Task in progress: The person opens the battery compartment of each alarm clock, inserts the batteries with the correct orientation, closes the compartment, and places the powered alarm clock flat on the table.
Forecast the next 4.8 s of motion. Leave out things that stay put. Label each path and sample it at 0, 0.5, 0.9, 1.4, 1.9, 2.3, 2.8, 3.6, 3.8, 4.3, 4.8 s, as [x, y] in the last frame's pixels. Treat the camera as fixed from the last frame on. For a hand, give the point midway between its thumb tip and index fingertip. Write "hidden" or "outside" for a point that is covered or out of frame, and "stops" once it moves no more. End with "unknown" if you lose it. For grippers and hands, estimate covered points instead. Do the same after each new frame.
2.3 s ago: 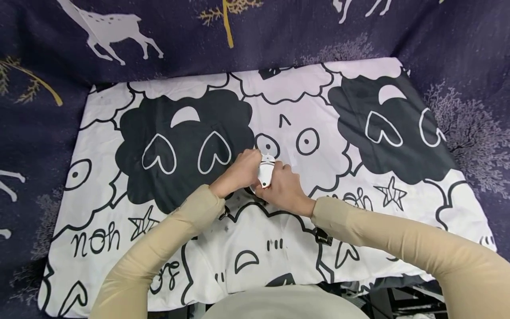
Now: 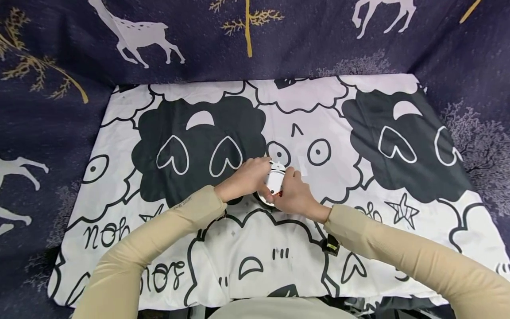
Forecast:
left hand: [266, 194] [269, 189] [267, 189] [265, 191] [266, 190] [268, 191] [270, 192] [272, 188] [272, 184] [274, 188] [274, 189]
right hand: [279, 187] [281, 184] [278, 184] [278, 185] [278, 186] [281, 187] [280, 188] [280, 186] [279, 184] [278, 179] [268, 194]

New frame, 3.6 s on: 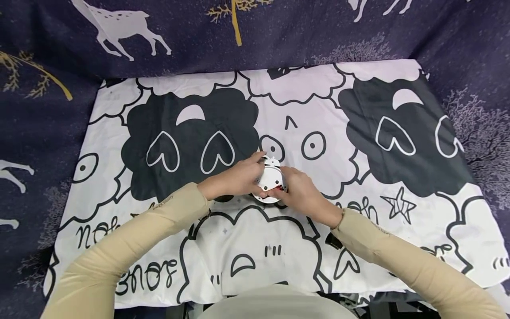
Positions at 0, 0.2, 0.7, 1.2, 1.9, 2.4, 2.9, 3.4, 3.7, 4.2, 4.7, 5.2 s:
white round alarm clock: [270, 180] [267, 181] [264, 179] [260, 180] [264, 189] [267, 188] [264, 188] [266, 186] [268, 186] [269, 182] [271, 175] [272, 176]
red battery: [279, 188] [272, 192] [266, 194] [265, 196] [262, 189] [266, 197] [270, 194] [275, 191] [277, 189] [269, 197] [267, 195] [265, 193]
left hand: [263, 186] [263, 182] [265, 185] [265, 186] [263, 186] [272, 190] [273, 193] stops
right hand: [271, 183] [270, 181] [268, 177] [258, 193] [257, 191] [257, 197] [262, 197] [267, 198] [266, 199] [265, 196] [259, 198] [258, 201]

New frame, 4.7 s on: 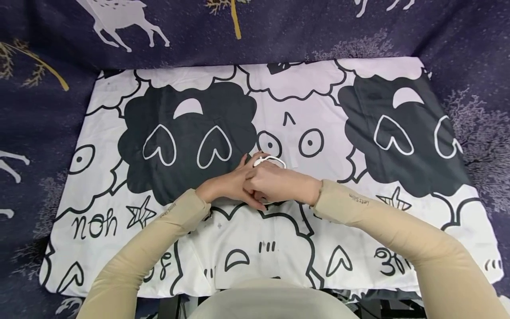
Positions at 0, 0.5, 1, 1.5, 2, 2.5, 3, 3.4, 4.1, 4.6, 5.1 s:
red battery: [263, 192] [261, 190] [259, 189] hidden hidden hidden [265, 194] [270, 189] [268, 190] [267, 190] [276, 188]
left hand: [270, 191] [271, 193] [271, 192] [271, 186] [271, 187] [267, 185] [272, 184] [270, 181] [267, 182] [265, 185] [267, 180]
right hand: [255, 195] [253, 198] [252, 198] [254, 193] [254, 192] [250, 191] [267, 190] [265, 171] [265, 172] [264, 174] [268, 172]

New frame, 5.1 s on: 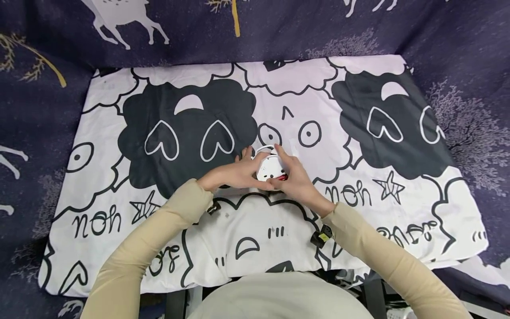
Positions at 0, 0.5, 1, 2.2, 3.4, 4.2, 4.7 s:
right hand: [272, 163] [274, 163] [277, 170] [277, 182] [276, 182] [274, 176] [276, 176]

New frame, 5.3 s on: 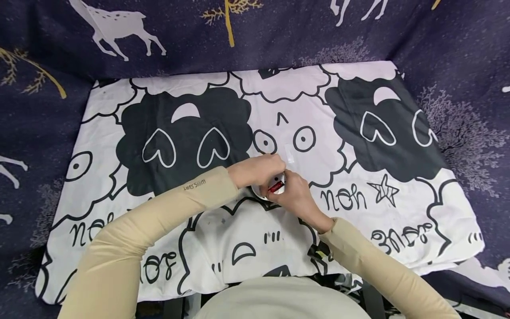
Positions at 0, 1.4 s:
left hand: [268, 187] [280, 173]

